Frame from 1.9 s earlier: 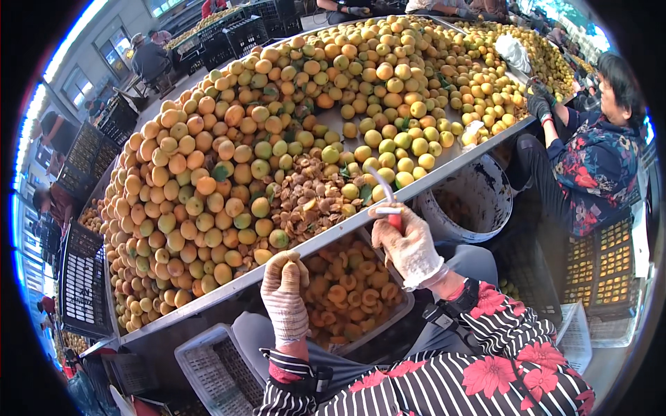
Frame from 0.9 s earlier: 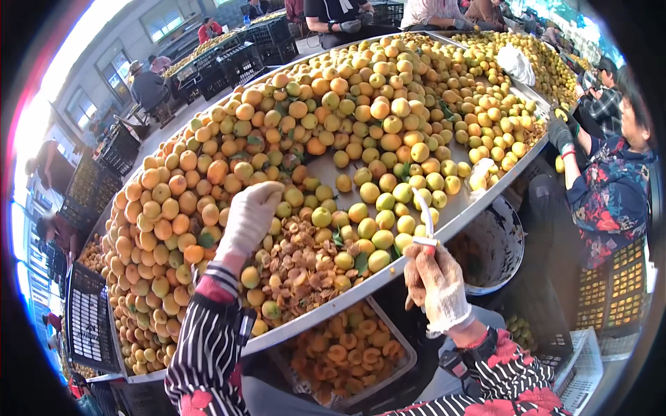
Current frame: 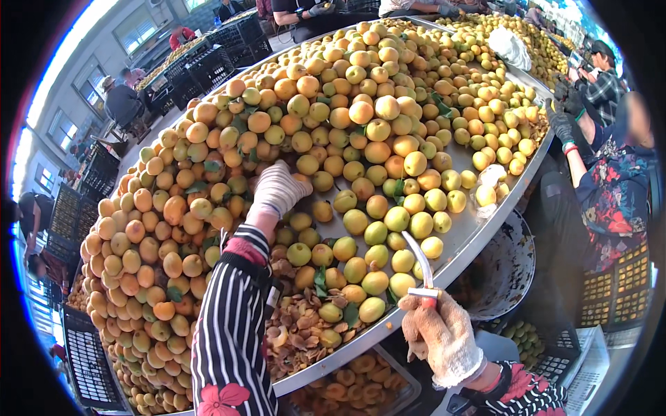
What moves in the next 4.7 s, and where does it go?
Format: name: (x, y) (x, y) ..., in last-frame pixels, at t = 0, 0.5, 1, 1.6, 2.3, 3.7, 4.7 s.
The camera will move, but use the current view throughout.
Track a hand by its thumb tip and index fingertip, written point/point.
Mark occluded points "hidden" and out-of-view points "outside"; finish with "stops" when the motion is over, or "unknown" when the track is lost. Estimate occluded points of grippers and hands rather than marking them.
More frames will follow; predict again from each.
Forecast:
curved knife with red handle: (428, 288) (385, 342) outside outside outside outside outside
orange apricot: (298, 183) (272, 332) outside outside outside outside outside
left hand: (304, 182)/(289, 169) (223, 325)/(273, 310) outside/(311, 403) outside outside outside outside
right hand: (417, 308)/(404, 304) (380, 361)/(363, 354) outside outside outside outside outside

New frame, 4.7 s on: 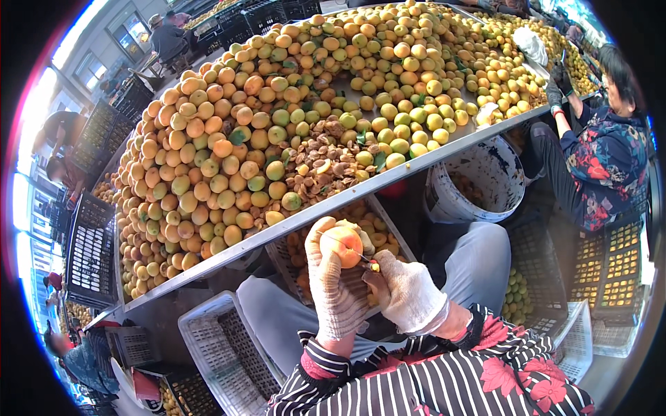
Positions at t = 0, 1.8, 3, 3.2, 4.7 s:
curved knife with red handle: (367, 261) (370, 269) (376, 229) (373, 228) (326, 258)
orange apricot: (340, 246) (346, 253) (356, 264) (361, 263) (342, 247)
left hand: (331, 250)/(332, 220) (363, 260)/(313, 205) (359, 259)/(355, 255) (362, 259)/(356, 255) (353, 247)/(344, 246)
right hand: (366, 277)/(374, 268) (368, 282)/(377, 274) (370, 260)/(365, 239) (361, 263)/(360, 239) (356, 255)/(352, 236)

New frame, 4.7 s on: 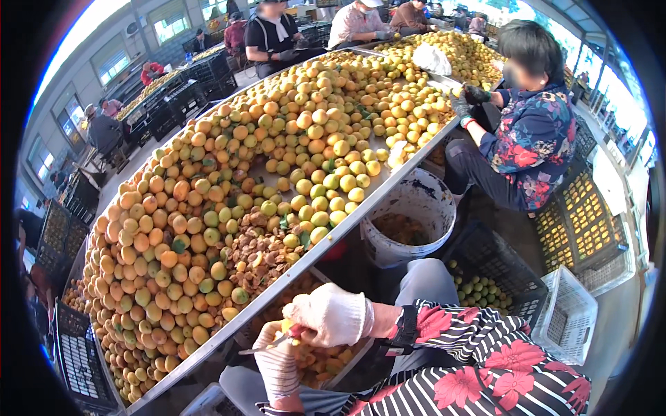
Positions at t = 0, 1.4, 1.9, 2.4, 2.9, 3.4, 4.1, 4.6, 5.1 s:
curved knife with red handle: (279, 341) (249, 253) (201, 273) (207, 265) (214, 258) (236, 287) (229, 314) (238, 319) (293, 316)
yellow apricot with moldy spot: hidden hidden hidden hidden (252, 241) (269, 293) (269, 314) (283, 327) (316, 326)
small green leaf: hidden hidden hidden hidden hidden (283, 309) (335, 306) (368, 232) hidden
left hand: (298, 326)/(293, 326) (270, 271)/(272, 261) (221, 270)/(227, 265) (228, 267)/(230, 261) (232, 269)/(241, 255) (249, 306)/(265, 287) (252, 325)/(263, 308) (275, 334)/(270, 316) (328, 335)/(306, 316)
right hand: (303, 332)/(294, 317) (261, 257)/(254, 238) (246, 182)/(244, 170) (251, 179)/(248, 169) (265, 247)/(243, 232) (304, 313)/(264, 258) (333, 292)/(338, 288) (377, 243)/(377, 231) (305, 339)/(302, 315)

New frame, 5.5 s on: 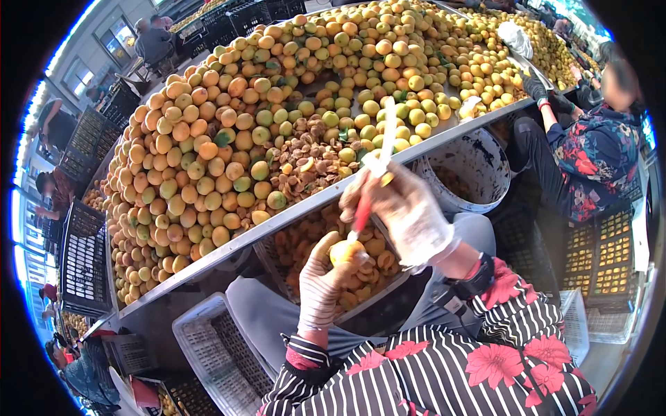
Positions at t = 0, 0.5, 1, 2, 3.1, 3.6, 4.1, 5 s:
curved knife with red handle: (381, 168) (364, 244) (379, 238) (476, 180) (469, 180) (479, 185) (506, 186) (462, 200)
yellow apricot with moldy spot: (347, 254) (322, 243) (343, 224) (463, 161) (457, 166) (465, 154) (463, 169) (428, 193)
left hand: (355, 260)/(341, 237) (324, 252)/(322, 229) (343, 235)/(341, 203) (469, 166)/(467, 156) (461, 159)/(459, 161) (467, 160)/(465, 146) (457, 161)/(467, 163) (425, 195)/(428, 178)
right hand: (365, 188)/(358, 189) (375, 259)/(374, 254) (390, 249)/(392, 238) (480, 195)/(487, 189) (475, 195)/(478, 190) (477, 190)/(473, 192) (503, 194)/(495, 201) (461, 216)/(451, 219)

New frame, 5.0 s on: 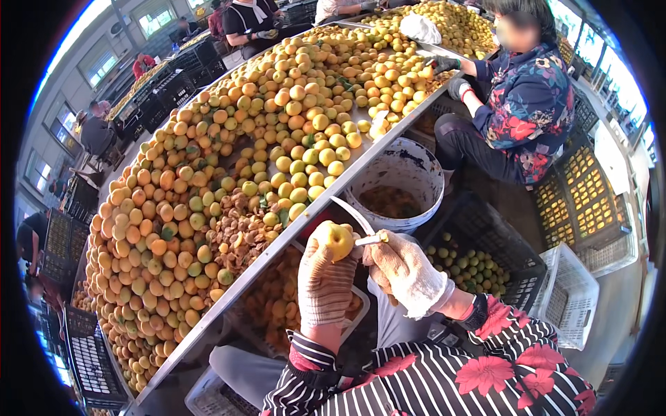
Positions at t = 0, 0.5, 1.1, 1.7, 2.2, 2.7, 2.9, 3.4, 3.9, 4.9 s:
curved knife with red handle: (370, 235) (347, 244) (332, 261) (320, 283) (318, 287) (319, 290) (320, 290) (321, 296) (331, 298) (339, 301)
yellow apricot with moldy spot: (334, 241) (323, 253) (309, 270) (281, 284) (285, 283) (290, 279) (291, 279) (294, 291) (297, 287) (308, 292)
left hand: (327, 247)/(334, 224) (328, 259)/(316, 233) (321, 274)/(300, 252) (276, 293)/(276, 268) (276, 293)/(282, 267) (288, 281)/(284, 266) (293, 285)/(285, 263) (312, 303)/(263, 258) (296, 295)/(283, 253) (327, 303)/(300, 269)
right hand: (374, 251)/(366, 256) (350, 260)/(348, 256) (331, 273)/(326, 273) (322, 300)/(318, 296) (322, 302)/(316, 296) (323, 302)/(320, 293) (321, 306)/(320, 292) (328, 317)/(328, 308) (332, 311)/(325, 293) (344, 313)/(340, 306)

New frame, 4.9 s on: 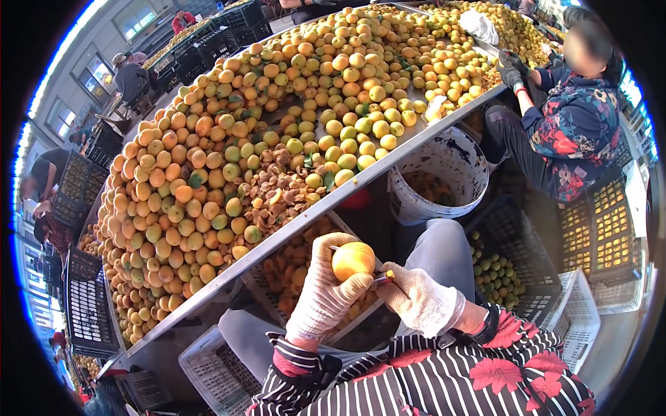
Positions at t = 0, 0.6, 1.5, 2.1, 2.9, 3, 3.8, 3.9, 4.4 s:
curved knife with red handle: (380, 277) (378, 284) (381, 288) (385, 277) (383, 251) (383, 252) hidden hidden hidden
left hand: (373, 276)/(347, 236) (376, 274)/(318, 216) (374, 284)/(319, 221) (377, 268)/(337, 231) (393, 289)/(380, 246) (394, 287)/(383, 247) unknown
right hand: (383, 290)/(379, 282) (378, 299)/(382, 289) (384, 304)/(388, 291) (380, 292)/(382, 280) (373, 268)/(383, 258) (374, 268)/(384, 258) (365, 270)/(378, 261) stops

